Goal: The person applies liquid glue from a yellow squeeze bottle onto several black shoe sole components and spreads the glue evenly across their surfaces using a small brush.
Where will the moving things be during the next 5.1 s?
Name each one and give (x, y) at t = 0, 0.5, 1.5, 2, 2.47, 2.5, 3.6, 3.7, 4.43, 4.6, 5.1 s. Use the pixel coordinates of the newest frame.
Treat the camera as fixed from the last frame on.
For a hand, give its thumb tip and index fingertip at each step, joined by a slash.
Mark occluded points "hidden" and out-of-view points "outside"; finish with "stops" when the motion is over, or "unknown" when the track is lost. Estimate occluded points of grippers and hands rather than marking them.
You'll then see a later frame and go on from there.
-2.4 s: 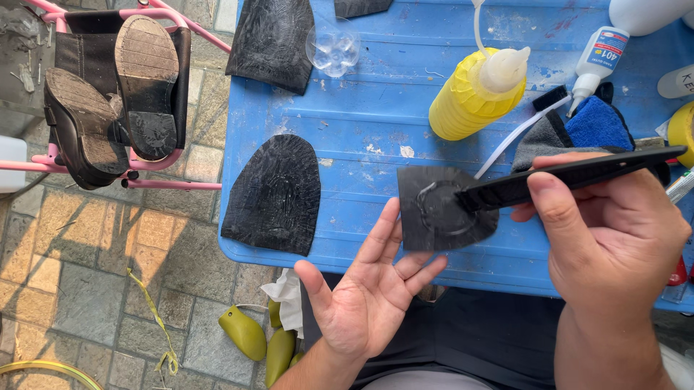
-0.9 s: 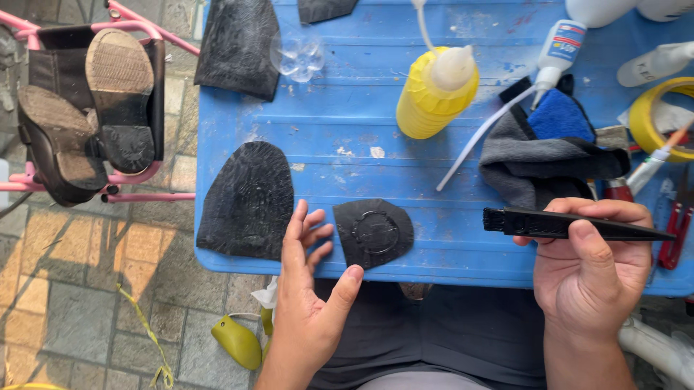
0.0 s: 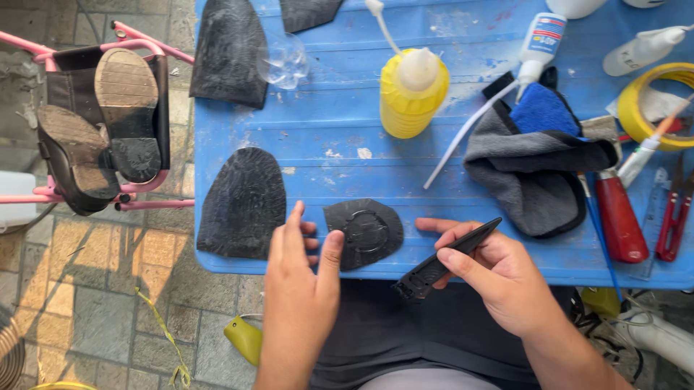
small black rubber heel piece: (364, 232) (359, 238) (374, 266) (372, 264) (370, 260) (369, 260) (358, 246) (353, 241) (353, 235) (349, 234) (352, 229)
small black brush: (447, 260) (441, 256) (466, 214) (511, 217) (507, 235) (493, 240) (511, 237) (522, 245) (452, 302) (435, 301) (443, 303)
left hand: (341, 231)/(301, 201) (323, 231)/(327, 200) (317, 240)/(382, 220) (310, 242)/(376, 220) (307, 240)/(373, 217) (308, 240)/(373, 217) (295, 239)/(351, 203) (290, 239)/(345, 201) (263, 249)/(343, 203) (252, 256)/(344, 203) (254, 258)/(343, 197)
right hand: (450, 253)/(440, 247) (458, 235)/(439, 233) (449, 225)/(444, 204) (490, 220)/(497, 199) (484, 228)/(498, 210) (476, 231)/(490, 213) (496, 232)/(517, 223) (506, 238)/(528, 230) (437, 303)/(441, 282) (436, 309)/(418, 284) (443, 311)/(429, 285)

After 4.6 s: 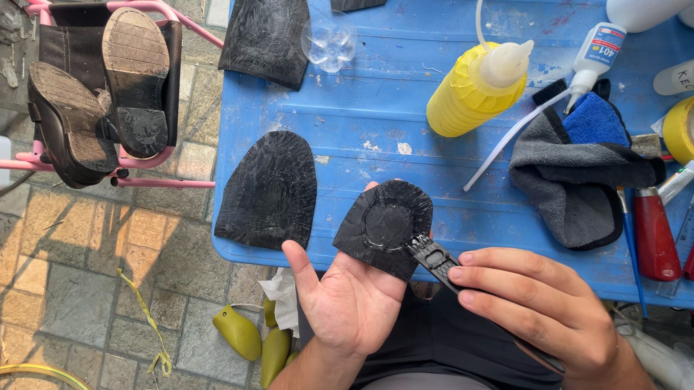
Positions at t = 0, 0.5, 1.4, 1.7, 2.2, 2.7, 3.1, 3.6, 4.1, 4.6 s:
small black rubber heel piece: (385, 226) (387, 221) (389, 217) (390, 218) (396, 218) (435, 262) (453, 286) (456, 291) (455, 301) (450, 292)
small black brush: (485, 303) (493, 306) (461, 308) (491, 303) (455, 291) (525, 247) (452, 216) (460, 216) (484, 229) (507, 205)
left hand: (280, 244)/(379, 193) (282, 245)/(377, 188) (289, 269)/(371, 187) (289, 270)/(374, 186) (302, 281)/(375, 189) (305, 234)/(435, 214) (324, 238)/(459, 245) (326, 239)/(463, 249) (321, 236)/(470, 250) (317, 236)/(464, 250)
right hand: (483, 312)/(469, 285) (489, 314)/(481, 286) (445, 294)/(446, 276) (465, 284)/(478, 267) (443, 277)/(448, 259) (498, 265)/(504, 217) (454, 228)/(454, 200) (458, 230)/(456, 199) (478, 244)/(474, 202) (490, 227)/(506, 182)

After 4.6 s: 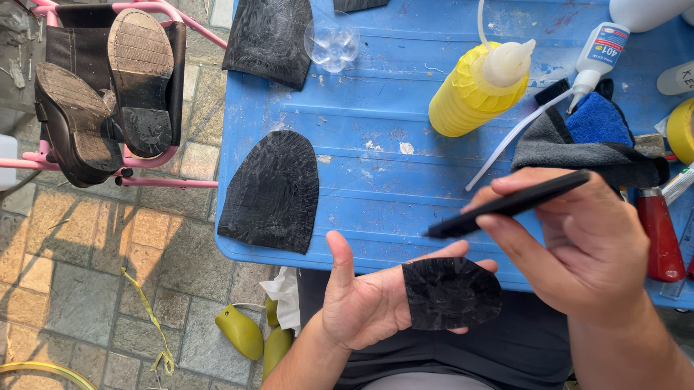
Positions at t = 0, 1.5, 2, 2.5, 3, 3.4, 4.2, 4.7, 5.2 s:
small black rubber heel piece: (451, 292) (431, 258) (433, 265) (420, 246) (404, 235) (360, 220) (360, 216) (388, 216) (391, 220)
small black brush: (507, 205) (499, 312) (524, 298) (575, 269) (605, 234) (491, 206) (489, 198) hidden hidden
yellow squeeze bottle: (477, 91) (477, 91) (477, 91) (477, 91) (477, 91) (477, 91) (493, 123) (518, 197) (516, 188)
left hand: (318, 236)/(465, 250) (303, 225)/(437, 219) (310, 225)/(444, 226) (301, 226)/(425, 212) (273, 244)/(389, 211) (226, 272)/(343, 206) (236, 256)/(345, 198) (279, 247)/(373, 197) (284, 251)/(377, 201)
right hand: (491, 227)/(507, 182) (518, 334)/(508, 304) (517, 310)/(503, 286) (589, 281)/(599, 257) (628, 236)/(631, 231) (542, 127)/(459, 159) (559, 125)/(496, 115) (498, 234)/(556, 161) (491, 217)/(530, 165)

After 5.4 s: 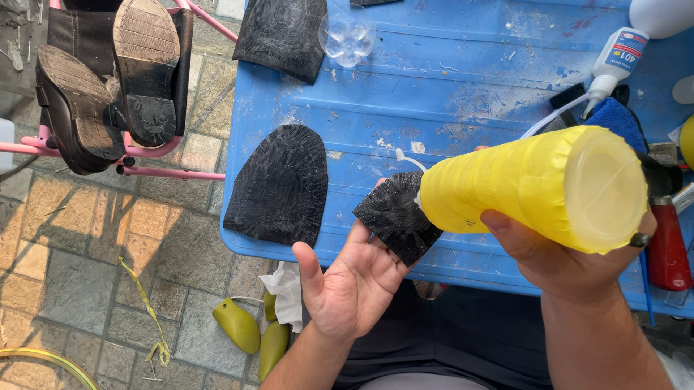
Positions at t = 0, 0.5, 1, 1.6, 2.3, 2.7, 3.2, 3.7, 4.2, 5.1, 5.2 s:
small black rubber heel piece: (399, 214) (402, 212) (405, 214) (404, 210) (381, 207) (384, 208) (402, 222) (408, 228) (415, 232) (404, 221) (401, 219)
small black brush: hidden hidden (580, 215) (518, 196) (515, 178) (508, 180) (533, 242) (478, 284) (506, 233) (476, 269) (459, 276)
yellow squeeze bottle: (531, 190) (538, 210) (561, 155) (507, 130) (518, 101) (514, 90) stops
left hand: (292, 243)/(386, 195) (291, 240)/(388, 192) (294, 242)/(390, 194) (291, 236)/(384, 189) (268, 241)/(362, 187) (273, 237)/(364, 187) (295, 245)/(383, 197) (298, 244)/(384, 195) (305, 246)/(393, 200) (299, 247)/(376, 187) (306, 255)/(374, 188)
right hand: (491, 217)/(554, 164) (502, 221)/(563, 167) (544, 185)/(570, 155) (568, 102)/(502, 112) (552, 94)/(455, 121) (544, 99)/(461, 120) (500, 250)/(528, 221) (455, 284)/(464, 257) (474, 229)/(495, 207) (453, 262)/(470, 242) (440, 277)/(453, 254)

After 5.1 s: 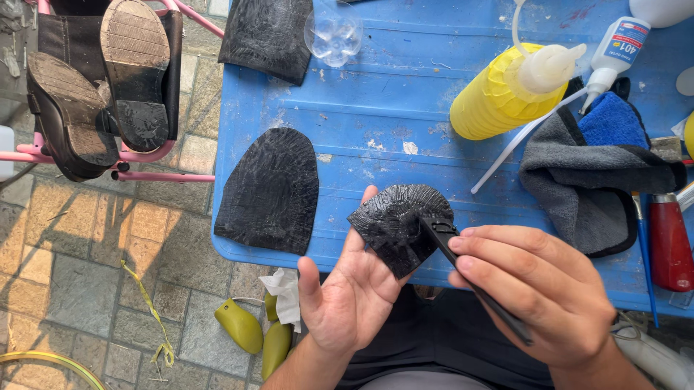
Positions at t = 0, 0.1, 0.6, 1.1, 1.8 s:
small black brush: (474, 280) (456, 286) (478, 291) (496, 291) (541, 285)
right hand: (451, 271)/(467, 251) (438, 286)/(450, 263) (456, 284)/(472, 264) (479, 301)/(486, 285) (526, 292)/(548, 274)

